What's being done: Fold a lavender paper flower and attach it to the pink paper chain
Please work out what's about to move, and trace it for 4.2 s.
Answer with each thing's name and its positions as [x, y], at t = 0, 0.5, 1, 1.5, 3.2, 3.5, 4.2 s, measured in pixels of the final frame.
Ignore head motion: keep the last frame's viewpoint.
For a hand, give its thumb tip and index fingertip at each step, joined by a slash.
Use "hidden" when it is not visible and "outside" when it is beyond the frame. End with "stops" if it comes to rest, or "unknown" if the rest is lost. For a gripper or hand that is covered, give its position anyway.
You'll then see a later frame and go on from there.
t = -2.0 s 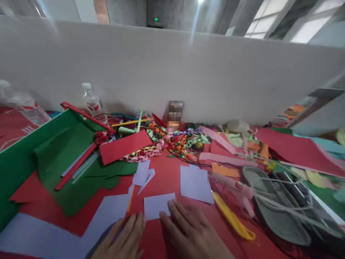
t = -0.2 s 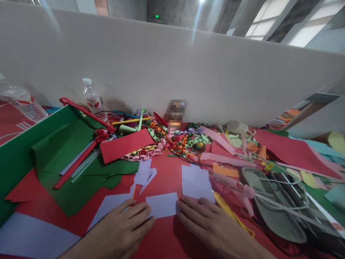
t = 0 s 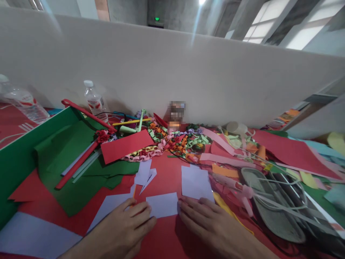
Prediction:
creased lavender paper square: [162, 205] [160, 205] [161, 201] [175, 180] [169, 211] [165, 209] [162, 205]
left hand: [148, 235]/[158, 222] [147, 238]/[158, 222] [144, 232]/[146, 233] [162, 176]/[154, 164] [157, 203]/[165, 190] [159, 227]/[163, 210] [158, 223]/[164, 212]
right hand: [191, 224]/[178, 216] [177, 225]/[165, 210] [170, 207]/[165, 195] [179, 180]/[178, 183] [178, 223]/[170, 222] [178, 214]/[170, 216] [168, 202]/[163, 197]

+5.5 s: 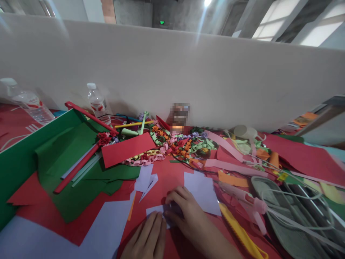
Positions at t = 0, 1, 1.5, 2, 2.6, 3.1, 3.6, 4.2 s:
creased lavender paper square: [162, 214] [165, 216] [163, 220] [163, 219] [162, 216] [162, 218] [161, 220] [163, 241]
left hand: [155, 238]/[164, 222] [146, 245]/[159, 232] [131, 243]/[150, 236] [131, 245]/[151, 236] [151, 247]/[165, 232] [141, 248]/[152, 240] [138, 248]/[149, 240] [144, 249]/[156, 230]
right hand: [169, 208]/[166, 208] [176, 254]/[165, 232] [181, 255]/[168, 234] [194, 247]/[179, 228] [181, 237]/[167, 225] [181, 239]/[167, 226] [169, 220]/[162, 213] [182, 238]/[171, 247]

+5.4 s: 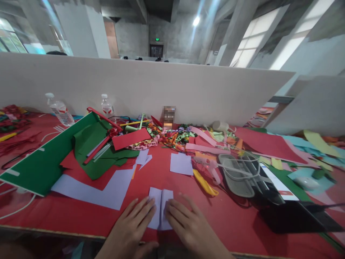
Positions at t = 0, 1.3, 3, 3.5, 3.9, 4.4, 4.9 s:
creased lavender paper square: [161, 209] [156, 194] [157, 161] [157, 160] [156, 159] [157, 160] [157, 180]
left hand: [155, 238]/[159, 209] [149, 215]/[155, 205] [155, 155]/[154, 149] [156, 155]/[157, 152] [156, 155]/[157, 153] [158, 160]/[156, 153] [150, 187]/[153, 175]
right hand: [168, 222]/[162, 216] [164, 213]/[158, 202] [166, 159]/[167, 164] [166, 159]/[168, 155] [166, 158]/[166, 158] [174, 161]/[168, 152] [169, 185]/[168, 191]

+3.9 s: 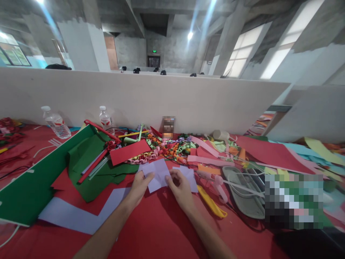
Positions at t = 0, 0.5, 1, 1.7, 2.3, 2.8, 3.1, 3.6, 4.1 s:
creased lavender paper square: [156, 176] [157, 176] [158, 201] [157, 196] [156, 197] [156, 197] [156, 198] [155, 202] [155, 202]
left hand: [156, 172]/[157, 168] [159, 178]/[156, 168] [150, 211]/[154, 195] [161, 219]/[162, 203] [160, 219]/[163, 204] [162, 220]/[162, 207] [159, 223]/[161, 208] [148, 232]/[150, 216] [150, 231]/[150, 216]
right hand: [167, 175]/[167, 174] [176, 178]/[169, 167] [172, 207]/[171, 214] [164, 192]/[159, 190] [163, 195]/[156, 193] [162, 195]/[156, 196] [163, 197]/[157, 197] [162, 198]/[156, 193] [162, 203]/[158, 191]

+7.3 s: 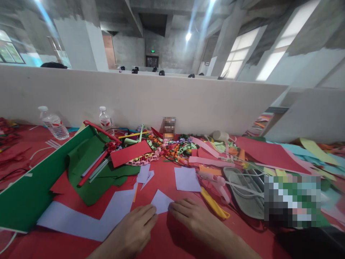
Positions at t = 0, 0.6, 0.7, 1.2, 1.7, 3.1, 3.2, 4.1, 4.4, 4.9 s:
creased lavender paper square: [161, 202] [160, 204] [159, 204] [159, 204] [158, 210] [163, 213] [163, 212] [165, 217] [163, 212] [164, 208]
left hand: [150, 225]/[160, 216] [134, 226]/[151, 218] [133, 226]/[149, 219] [130, 227]/[147, 218] [144, 232]/[148, 205] [159, 209]/[162, 194] [162, 208]/[163, 192] [152, 232]/[164, 224] [153, 218]/[160, 204] [157, 224]/[163, 213]
right hand: [176, 220]/[167, 215] [186, 219]/[173, 210] [188, 217]/[175, 209] [171, 202]/[165, 195] [173, 213]/[165, 215] [180, 221]/[172, 202] [180, 225]/[167, 209] [178, 230]/[171, 227] [174, 215]/[171, 216] [171, 202]/[168, 205]

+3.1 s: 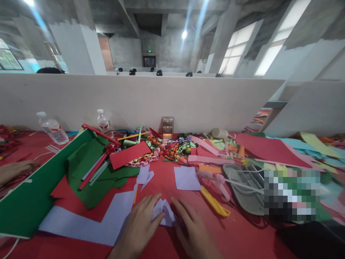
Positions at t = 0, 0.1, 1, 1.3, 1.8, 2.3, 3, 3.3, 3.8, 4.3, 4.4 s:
left hand: [160, 209]/[162, 194] [162, 208]/[163, 192] [153, 233]/[164, 224] [153, 218]/[160, 204] [157, 224]/[163, 213] [164, 225]/[165, 210] [158, 224]/[165, 213] stops
right hand: [180, 220]/[172, 202] [181, 224]/[167, 209] [179, 230]/[171, 226] [175, 215]/[171, 216] [171, 202]/[169, 205] [173, 214]/[166, 212] [173, 216]/[167, 214] [174, 218]/[167, 214] [174, 217]/[167, 214] [171, 218]/[163, 208] [172, 217]/[164, 207]

